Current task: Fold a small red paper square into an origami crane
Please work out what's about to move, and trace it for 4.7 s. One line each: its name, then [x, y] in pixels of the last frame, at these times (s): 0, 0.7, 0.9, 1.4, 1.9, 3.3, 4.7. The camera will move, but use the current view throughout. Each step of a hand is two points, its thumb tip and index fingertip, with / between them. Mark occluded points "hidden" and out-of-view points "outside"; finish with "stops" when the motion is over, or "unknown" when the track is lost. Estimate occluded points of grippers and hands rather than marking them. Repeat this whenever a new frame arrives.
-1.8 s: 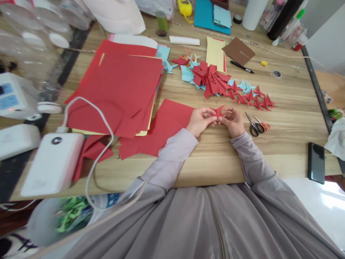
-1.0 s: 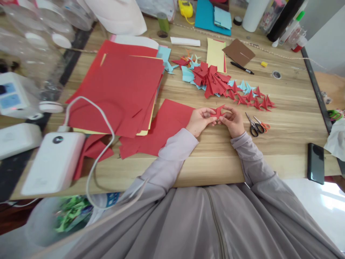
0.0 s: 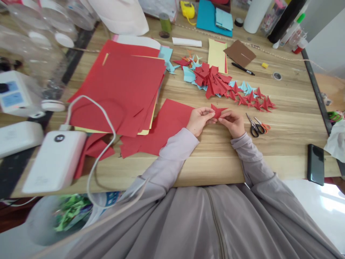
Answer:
right hand: [218, 120]/[221, 118] [217, 120]/[219, 118] [218, 117]/[221, 117] [219, 118]/[222, 118] [220, 117]/[225, 112] [224, 114]/[225, 108] [219, 119]/[222, 118]

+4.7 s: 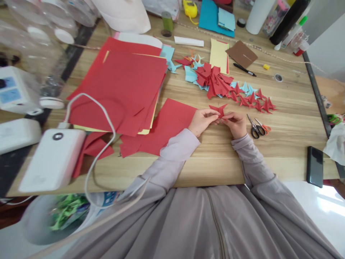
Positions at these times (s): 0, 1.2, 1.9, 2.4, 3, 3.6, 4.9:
left hand: [220, 116]/[220, 115] [222, 119]/[221, 117] [220, 119]/[219, 118] [219, 116]/[218, 115] [219, 115]/[216, 115] [220, 114]/[212, 114] [222, 117]/[211, 107]

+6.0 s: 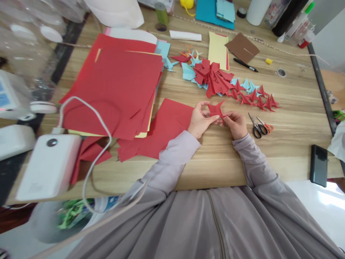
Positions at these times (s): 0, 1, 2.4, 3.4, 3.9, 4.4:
left hand: [221, 116]/[210, 104] [221, 117]/[212, 105] [221, 117]/[214, 104] [220, 112]/[215, 105] [220, 114]/[211, 100] [218, 109]/[211, 101]
right hand: [222, 116]/[222, 117] [221, 117]/[221, 120] [218, 120]/[218, 123] stops

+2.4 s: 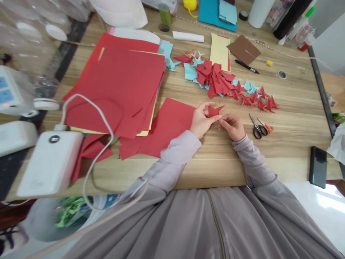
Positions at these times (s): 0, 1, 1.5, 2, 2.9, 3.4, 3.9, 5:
red origami crane: [214, 112] [214, 115] [214, 114] [214, 114] [217, 115] [219, 117] [221, 118] [219, 115]
left hand: [222, 117]/[215, 104] [221, 112]/[217, 105] [221, 114]/[212, 100] [219, 110]/[212, 101] [221, 118]/[217, 108] [223, 118]/[220, 113] [223, 120]/[220, 114] [222, 112]/[219, 112]
right hand: [219, 120]/[219, 123] [218, 120]/[219, 126] [218, 121]/[220, 127] [218, 121]/[219, 125] [225, 115]/[226, 119] [223, 118]/[227, 118] [223, 118]/[226, 117] [221, 119]/[224, 117]

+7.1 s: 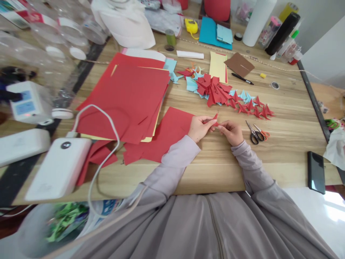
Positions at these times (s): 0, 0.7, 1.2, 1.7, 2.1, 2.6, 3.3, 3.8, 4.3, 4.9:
red origami crane: [215, 122] [219, 129] [220, 128] [218, 128] [218, 128] [221, 129] [222, 128] [220, 127] stops
left hand: [220, 119]/[216, 120] [225, 129]/[221, 128] [222, 127]/[218, 123] [223, 128]/[218, 127] [223, 128]/[219, 119] [222, 124]/[219, 120] [219, 123]/[216, 119] [215, 115]/[214, 121] [220, 122]/[215, 122] [221, 128]/[219, 122]
right hand: [218, 126]/[219, 128] [220, 127]/[219, 123] [221, 125]/[222, 125] [220, 125]/[223, 127] [221, 124]/[223, 128] [217, 131]/[221, 132] [219, 128]/[223, 131] [217, 129]/[222, 131] [217, 130]/[222, 132] [215, 134]/[219, 133]

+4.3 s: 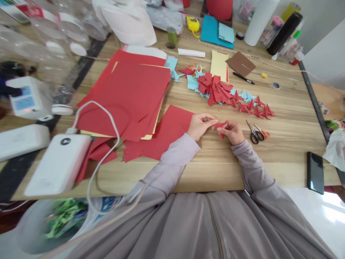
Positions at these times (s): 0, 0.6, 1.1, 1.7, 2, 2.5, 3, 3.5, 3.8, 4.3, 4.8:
left hand: [221, 121]/[216, 121] [222, 127]/[219, 121] [221, 124]/[218, 117] [221, 126]/[217, 121] [222, 125]/[219, 123] [221, 125]/[219, 120] [221, 123]/[218, 119] [218, 120]/[221, 117] [216, 113]/[220, 112] [222, 125]/[218, 118] [222, 125]/[219, 116]
right hand: [218, 129]/[222, 131] [215, 133]/[220, 132] [215, 129]/[218, 133] [214, 130]/[218, 133] [216, 129]/[219, 134] [218, 127]/[221, 132] [219, 125]/[222, 129] [223, 125]/[226, 128] [223, 124]/[227, 128] [216, 130]/[218, 130] [218, 129]/[220, 131]

